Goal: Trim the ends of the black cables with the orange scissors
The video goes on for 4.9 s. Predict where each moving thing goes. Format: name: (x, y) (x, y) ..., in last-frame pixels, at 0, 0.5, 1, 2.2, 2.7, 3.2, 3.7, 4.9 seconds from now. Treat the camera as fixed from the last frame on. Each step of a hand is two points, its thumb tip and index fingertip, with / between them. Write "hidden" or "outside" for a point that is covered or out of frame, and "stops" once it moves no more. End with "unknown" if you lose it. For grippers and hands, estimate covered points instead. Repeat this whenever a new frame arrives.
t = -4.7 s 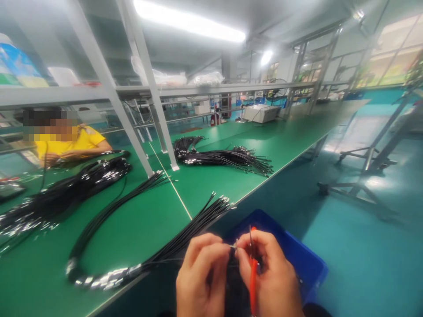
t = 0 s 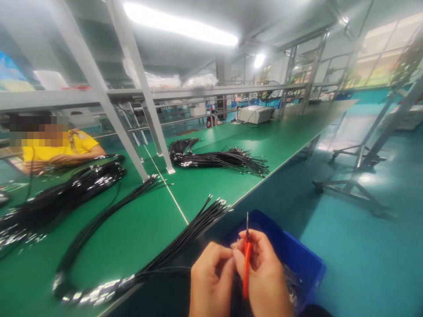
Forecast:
orange-handled scissors: (247, 257) (259, 262) (257, 262) (246, 276) (256, 286) (294, 258) (289, 253) (279, 254)
black cable: (172, 269) (165, 271) (169, 271) (156, 275) (158, 273) (177, 265) hidden hidden
left hand: (235, 254)/(240, 267) (227, 252)/(228, 259) (233, 257)/(233, 267) (219, 255)/(220, 266) (221, 253)/(220, 264) (244, 264)/(244, 267) (188, 240)/(192, 245) (186, 241)/(192, 237)
right hand: (233, 243)/(241, 235) (242, 255)/(243, 245) (234, 245)/(245, 237) (243, 284)/(230, 284) (253, 303)/(242, 293) (278, 249)/(271, 243) (275, 244)/(267, 238) (261, 244)/(258, 245)

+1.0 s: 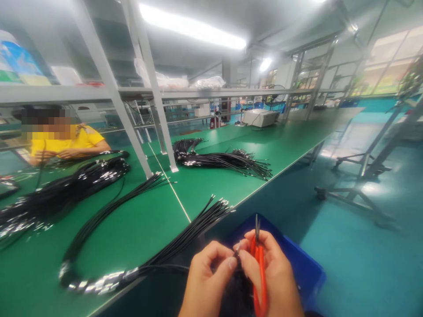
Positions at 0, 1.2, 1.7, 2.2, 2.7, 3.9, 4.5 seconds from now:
orange-handled scissors: (258, 262) (247, 275) (257, 285) (296, 260) (292, 255) (281, 255) (281, 258)
black cable: (172, 266) (160, 268) (161, 267) (177, 261) hidden hidden hidden
left hand: (234, 256)/(234, 266) (221, 253)/(222, 264) (224, 251)/(221, 262) (244, 264)/(244, 268) (189, 238)/(192, 243) (186, 239)/(192, 235) (201, 242)/(208, 235)
right hand: (236, 244)/(247, 238) (245, 282)/(231, 282) (255, 300)/(243, 291) (281, 250)/(273, 244) (277, 245)/(270, 239) (263, 244)/(261, 245) (262, 241)/(260, 238)

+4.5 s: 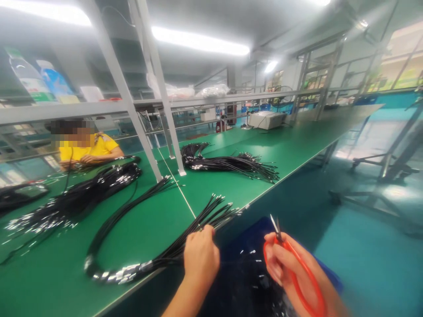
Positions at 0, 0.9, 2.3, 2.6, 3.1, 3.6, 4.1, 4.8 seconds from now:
orange-handled scissors: (288, 260) (277, 258) (263, 255) (263, 257) (263, 258) (262, 257) (265, 257) (253, 265)
black cable: (173, 255) (189, 257) (177, 258) (177, 258) (174, 259) (173, 259) (176, 259) (177, 259)
left hand: (209, 243)/(216, 237) (248, 258)/(246, 271) (235, 242)/(248, 238) (242, 246)/(242, 250) (244, 244)/(240, 245) (228, 247)/(241, 246) (241, 254)/(240, 260) (240, 253)/(236, 259)
right hand: (269, 242)/(267, 240) (257, 240)/(265, 235) (248, 242)/(251, 237) (247, 243)/(248, 236) (247, 245)/(249, 239) (246, 241)/(249, 238) (244, 239)/(251, 234) (245, 248)/(243, 243)

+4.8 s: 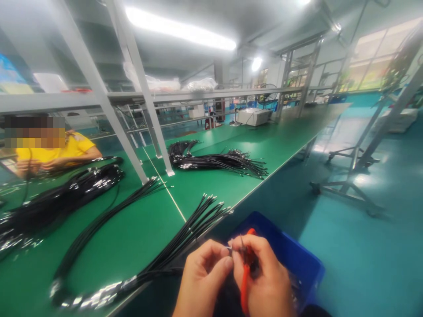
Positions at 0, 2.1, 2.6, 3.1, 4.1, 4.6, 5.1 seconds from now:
orange-handled scissors: (247, 269) hidden (249, 277) (263, 268) hidden hidden (276, 253)
black cable: (164, 272) (167, 270) (170, 267) (172, 268) (182, 268) (176, 270) (167, 272)
left hand: (233, 256)/(229, 262) (227, 248)/(230, 254) (230, 250)/(235, 257) (234, 250)/(237, 255) (243, 254)/(249, 252) unknown

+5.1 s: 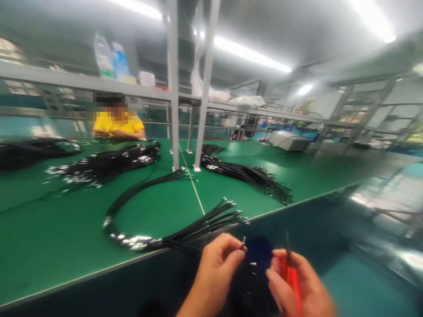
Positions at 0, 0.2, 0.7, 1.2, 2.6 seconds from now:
orange-handled scissors: (291, 275) (277, 269) (266, 271) (272, 269) (288, 277)
left hand: (245, 251)/(248, 255) (248, 260)/(250, 269) (248, 258)/(249, 269) (244, 254)/(243, 262) (246, 260)/(255, 269)
right hand: (269, 261)/(274, 252) (257, 247)/(267, 239) (250, 252)/(258, 247) (253, 249)/(260, 244) (273, 250)/(276, 250)

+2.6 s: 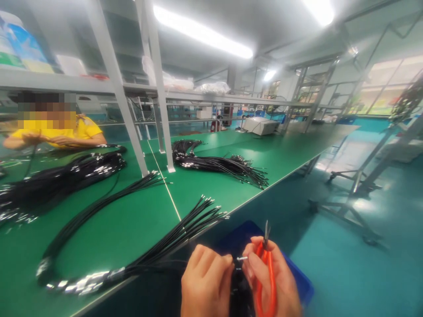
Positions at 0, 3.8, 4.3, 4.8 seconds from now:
left hand: (226, 261)/(235, 268) (224, 258)/(226, 266) stops

